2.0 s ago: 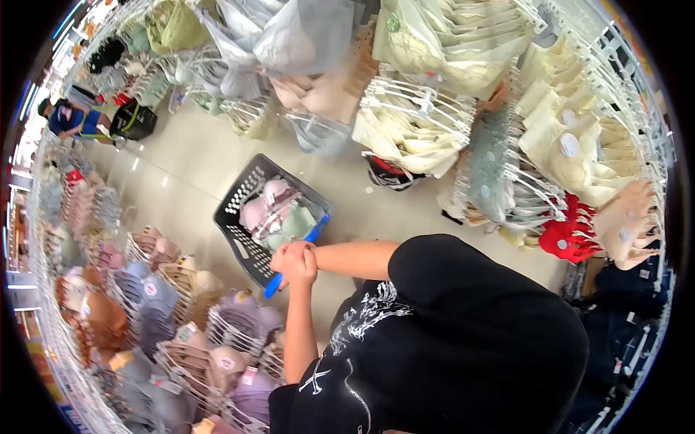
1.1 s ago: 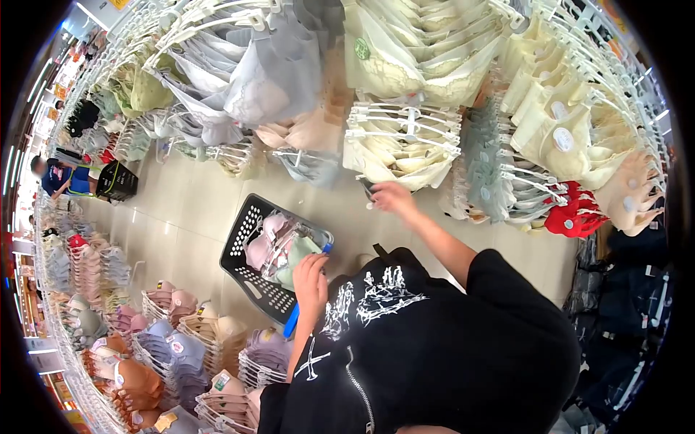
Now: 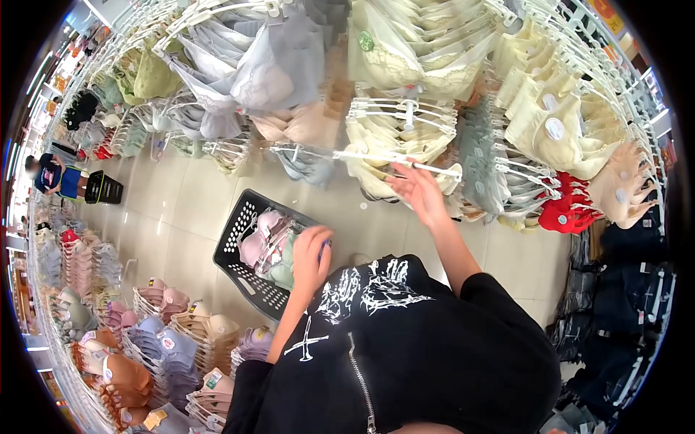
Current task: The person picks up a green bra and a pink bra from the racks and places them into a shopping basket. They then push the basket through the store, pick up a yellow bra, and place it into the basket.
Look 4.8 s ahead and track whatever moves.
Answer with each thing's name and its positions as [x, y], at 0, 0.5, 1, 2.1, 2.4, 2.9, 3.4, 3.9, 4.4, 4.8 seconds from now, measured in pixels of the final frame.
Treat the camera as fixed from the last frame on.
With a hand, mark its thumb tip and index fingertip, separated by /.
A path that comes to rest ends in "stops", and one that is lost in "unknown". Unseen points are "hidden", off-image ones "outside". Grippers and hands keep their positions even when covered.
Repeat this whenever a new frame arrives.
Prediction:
cream lace bra on white hanger: [391, 179] [342, 243] [315, 190] [322, 204] [314, 208] [317, 213] [319, 216] [325, 203] [340, 184] [301, 205]
left hand: [329, 247]/[329, 234] [313, 207]/[302, 207] [223, 194]/[220, 187] [196, 202]/[195, 201] [183, 218]/[183, 215] [175, 236]/[179, 234] [171, 230]/[175, 225] [180, 212]/[185, 209] [183, 223]/[198, 219] [178, 236]/[188, 227]
right hand: [412, 170]/[407, 159] [367, 229]/[347, 208] [403, 176]/[382, 173] [389, 226]/[354, 193] [371, 218]/[351, 189] [341, 220]/[349, 178] [353, 221]/[346, 182] [362, 208]/[348, 170] [397, 191]/[360, 173] [321, 239]/[317, 207]

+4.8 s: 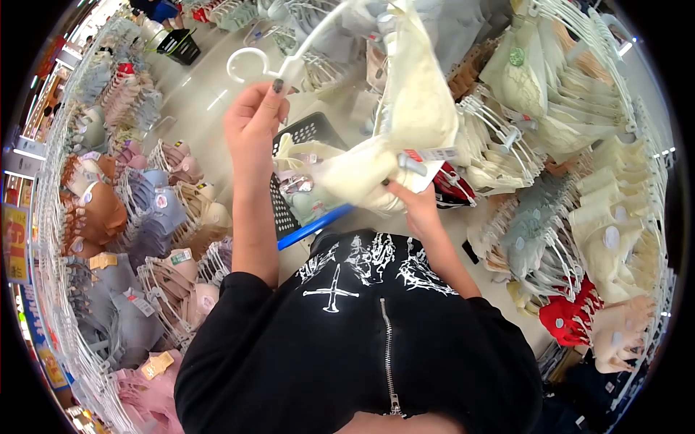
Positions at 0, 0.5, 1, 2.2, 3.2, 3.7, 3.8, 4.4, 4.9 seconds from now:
dark grey shopping basket with blue handle: [306, 184] [306, 184] [306, 184] [285, 151] [257, 107] [213, 82] [207, 78] [192, 52] [192, 25]
cream lace bra on white hanger: [386, 146] [309, 143] [316, 188] [384, 93] stops
left hand: [275, 86]/[288, 87] [229, 135]/[226, 129] [278, 164]/[279, 163] [297, 212]/[305, 215] [264, 139]/[272, 144] [238, 99]/[243, 102] [233, 92]/[239, 94] [212, 60]/[217, 64] [199, 45]/[202, 48]
right hand: [386, 185]/[399, 157] [368, 212]/[363, 205] [383, 228]/[377, 225] [328, 222]/[328, 216] [284, 158]/[294, 148] [248, 113]/[259, 103] [242, 105]/[254, 96] [220, 72]/[231, 65] [204, 52]/[210, 53]

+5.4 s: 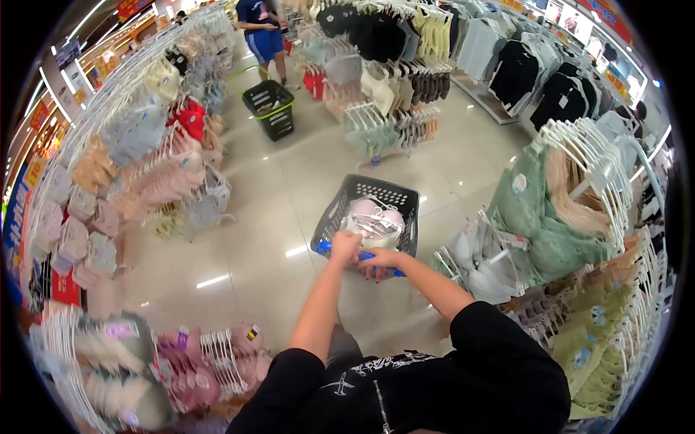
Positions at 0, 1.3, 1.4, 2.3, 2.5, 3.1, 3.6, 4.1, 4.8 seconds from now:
dark grey shopping basket with blue handle: [368, 224] [432, 136] [437, 133] [479, 118] [494, 122] [540, 141] [564, 163] [579, 185] [601, 230]
left hand: [358, 239]/[359, 244] [414, 138]/[412, 143] [420, 133]/[417, 139] [470, 117]/[468, 119] [483, 119]/[481, 121] [528, 129]/[526, 130] [557, 153]/[555, 154] [576, 177]/[574, 177] [598, 219]/[596, 218]
right hand: [358, 265]/[359, 264] [403, 148]/[408, 154] [411, 145]/[415, 150] [458, 126]/[462, 134] [471, 125]/[474, 131] [517, 128]/[517, 135] [547, 148]/[548, 155] [567, 172]/[567, 180] [591, 212]/[590, 220]

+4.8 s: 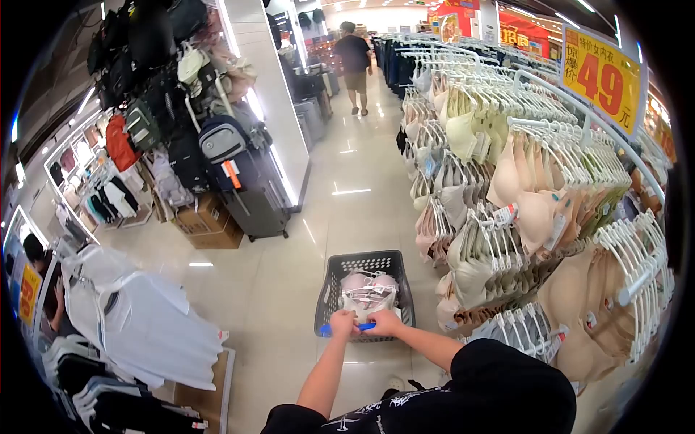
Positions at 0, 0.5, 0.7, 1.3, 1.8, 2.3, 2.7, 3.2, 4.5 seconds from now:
dark grey shopping basket with blue handle: [365, 293] [366, 241] [360, 221] [357, 181] [372, 155] [372, 141] [361, 131] stops
yellow and grey bra on white hanger: hidden hidden hidden [427, 164] [427, 164] [427, 164] [427, 164] [429, 166] [361, 153]
left hand: [354, 312]/[355, 317] [353, 259]/[354, 263] [353, 237]/[354, 240] [359, 194]/[360, 197] [365, 171]/[365, 175] [366, 158]/[367, 160] [367, 152]/[369, 156] [351, 149]/[354, 152] [346, 120]/[346, 121]
right hand: [364, 332]/[372, 324] [361, 276]/[368, 271] [360, 253]/[367, 248] [365, 208]/[370, 206] [368, 175]/[373, 178] [376, 159]/[378, 162] [407, 135]/[408, 128] [431, 140]/[431, 141] [376, 127]/[376, 124]

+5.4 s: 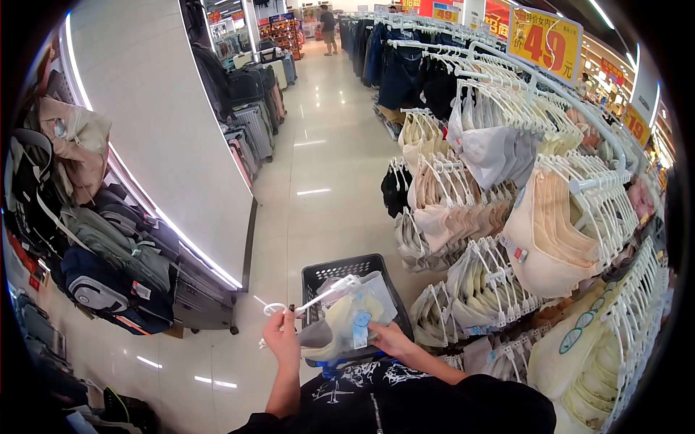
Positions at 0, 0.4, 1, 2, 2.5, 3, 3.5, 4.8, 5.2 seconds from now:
yellow and grey bra on white hanger: [345, 323] [357, 318] [366, 320] [363, 323] [368, 324] [365, 322] [365, 322] [333, 318] [313, 320]
left hand: [288, 311]/[295, 314] [319, 319]/[320, 319] [327, 327]/[331, 329] [318, 319]/[325, 322] [327, 321]/[330, 317] [325, 322]/[327, 316] [325, 323]/[329, 317] [249, 309]/[257, 307] [239, 312]/[246, 309]
right hand: [368, 324]/[365, 314] [369, 322]/[372, 312] [386, 315]/[384, 307] [379, 329]/[380, 318] [383, 322]/[377, 315] [381, 324]/[381, 316] [380, 330]/[378, 324] [372, 340]/[361, 328] [352, 361]/[341, 346]

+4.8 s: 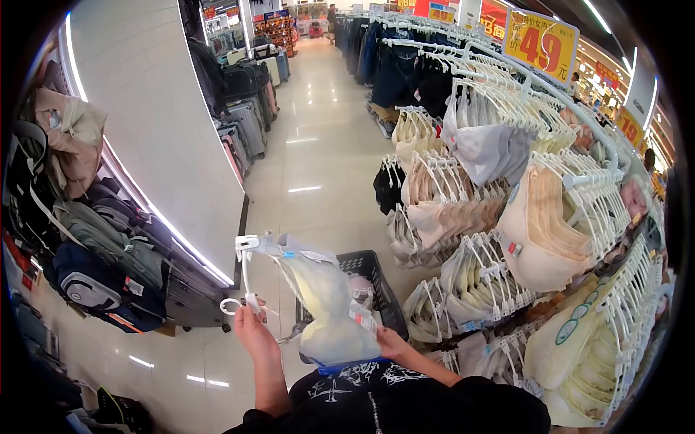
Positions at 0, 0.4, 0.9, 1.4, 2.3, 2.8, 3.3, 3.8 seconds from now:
dark grey shopping basket with blue handle: [358, 301] [358, 301] [358, 301] [358, 301] [373, 283] [367, 273] [360, 270] [344, 253]
yellow and grey bra on white hanger: [329, 312] [310, 315] [301, 317] [278, 312] [346, 293] [355, 305] [343, 283] [343, 283]
left hand: [246, 303]/[254, 301] [236, 306]/[243, 303] [236, 307]/[240, 300] [227, 309]/[236, 310] [270, 294]/[274, 290] [336, 284]/[335, 282] [350, 322]/[352, 326] [365, 352]/[358, 331]
right hand: [368, 334]/[356, 323] [349, 355]/[337, 341] [334, 344]/[326, 334] [303, 361]/[294, 335] [350, 346]/[355, 335] [352, 372]/[367, 362] [350, 369]/[364, 361] [349, 357]/[352, 352]

